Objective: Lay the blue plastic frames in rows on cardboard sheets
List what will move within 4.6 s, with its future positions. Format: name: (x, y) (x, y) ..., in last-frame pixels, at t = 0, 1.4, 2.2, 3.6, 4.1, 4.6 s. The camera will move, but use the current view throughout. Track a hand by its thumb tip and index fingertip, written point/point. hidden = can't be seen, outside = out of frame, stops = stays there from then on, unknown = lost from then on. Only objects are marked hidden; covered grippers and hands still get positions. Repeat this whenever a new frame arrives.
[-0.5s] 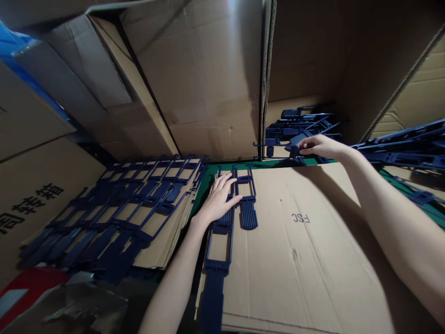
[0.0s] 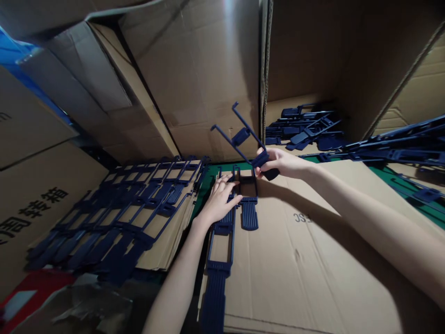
long blue plastic frame with ribbed tab: (253, 151) (241, 191) (240, 186) (258, 171) (257, 171) (271, 198)
left hand: (241, 196)/(240, 186) (239, 196)/(238, 177) (238, 196)/(240, 184) (231, 184)/(230, 180) (224, 177)/(222, 175) (229, 182)/(229, 177)
right hand: (262, 168)/(260, 160) (252, 185)/(245, 183) (253, 179)/(247, 175) (272, 172)/(270, 163) (267, 174)/(261, 163) (264, 182)/(255, 173)

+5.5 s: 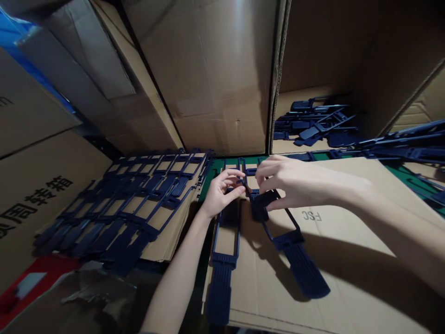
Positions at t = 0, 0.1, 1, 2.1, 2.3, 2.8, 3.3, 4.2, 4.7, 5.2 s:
long blue plastic frame with ribbed tab: (284, 237) (282, 243) (274, 267) (272, 265) (269, 262) (274, 264) (263, 274) (258, 263) (258, 263) (258, 268)
left hand: (246, 188)/(244, 178) (243, 191)/(248, 186) (241, 193)/(246, 199) (236, 192)/(245, 197) (236, 192)/(244, 198) (236, 192)/(244, 197) (242, 190)/(247, 184) (241, 191)/(247, 185) (243, 192)/(249, 187) (236, 183)/(242, 181)
right hand: (266, 206)/(267, 200) (270, 212)/(273, 207) (267, 232)/(265, 221) (269, 234)/(261, 215) (266, 229)/(258, 211) (272, 226)/(267, 218) (266, 242)/(260, 227) (262, 230)/(255, 217) (262, 230)/(254, 217) (239, 251)/(241, 254)

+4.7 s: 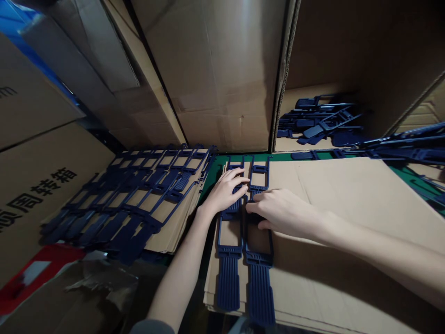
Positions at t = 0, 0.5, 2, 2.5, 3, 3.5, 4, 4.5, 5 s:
left hand: (246, 187)/(251, 183) (238, 179)/(244, 177) (239, 184)/(245, 177) stops
right hand: (263, 225)/(256, 212) (241, 244)/(242, 247) (276, 199)/(277, 201) (277, 200)/(277, 201) (275, 199)/(275, 201) (261, 189)/(257, 180) (260, 189)/(255, 181) (265, 192)/(257, 178) (272, 203)/(276, 201)

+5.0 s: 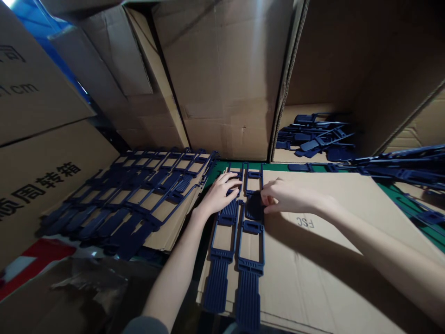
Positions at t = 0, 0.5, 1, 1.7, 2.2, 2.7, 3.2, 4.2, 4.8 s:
short blue plastic frame with ribbed tab: (307, 167) (307, 167) (307, 167) (307, 166) (304, 148) (303, 195) (307, 202) (285, 192) (279, 194)
left hand: (237, 190)/(243, 185) (237, 190)/(243, 184) (277, 212)/(278, 189) (274, 209)/(274, 187) (273, 205)/(274, 183) (249, 187)/(259, 182) (251, 192)/(261, 187) stops
right hand: (268, 210)/(271, 208) (266, 205)/(272, 208) (308, 159)/(307, 156) (308, 169)/(302, 163) (311, 145)/(301, 145) (307, 194)/(305, 200) (308, 202)/(305, 209) (283, 207)/(274, 197) (278, 232)/(266, 223)

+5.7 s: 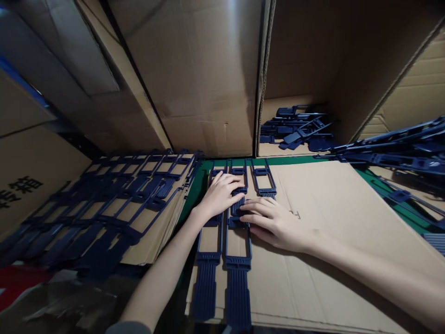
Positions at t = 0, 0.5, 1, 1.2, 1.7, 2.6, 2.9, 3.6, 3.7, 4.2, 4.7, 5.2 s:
short blue plastic frame with ribbed tab: hidden hidden hidden hidden hidden hidden hidden hidden hidden hidden (366, 156) (357, 148)
left hand: (244, 194)/(246, 188) (244, 196)/(247, 184) (250, 204)/(252, 184) stops
right hand: (254, 228)/(242, 223) (258, 226)/(245, 217) (273, 203)/(263, 191) (270, 206)/(260, 193) (269, 210)/(263, 196) (266, 209)/(257, 191) (265, 210)/(258, 190) (276, 186)/(269, 180) (299, 168)/(292, 166) (382, 164)/(383, 163) (377, 165)/(370, 157) (380, 147)/(363, 142)

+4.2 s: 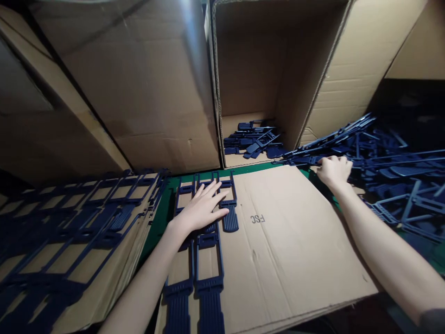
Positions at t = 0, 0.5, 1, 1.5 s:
short blue plastic frame with ribbed tab: hidden (308, 161) (299, 156) (260, 193)
left hand: (229, 211)/(230, 194) (235, 214)/(233, 187) stops
right hand: (319, 166)/(319, 165) (316, 167)/(311, 162) (313, 154)/(302, 151) (257, 186)/(253, 193)

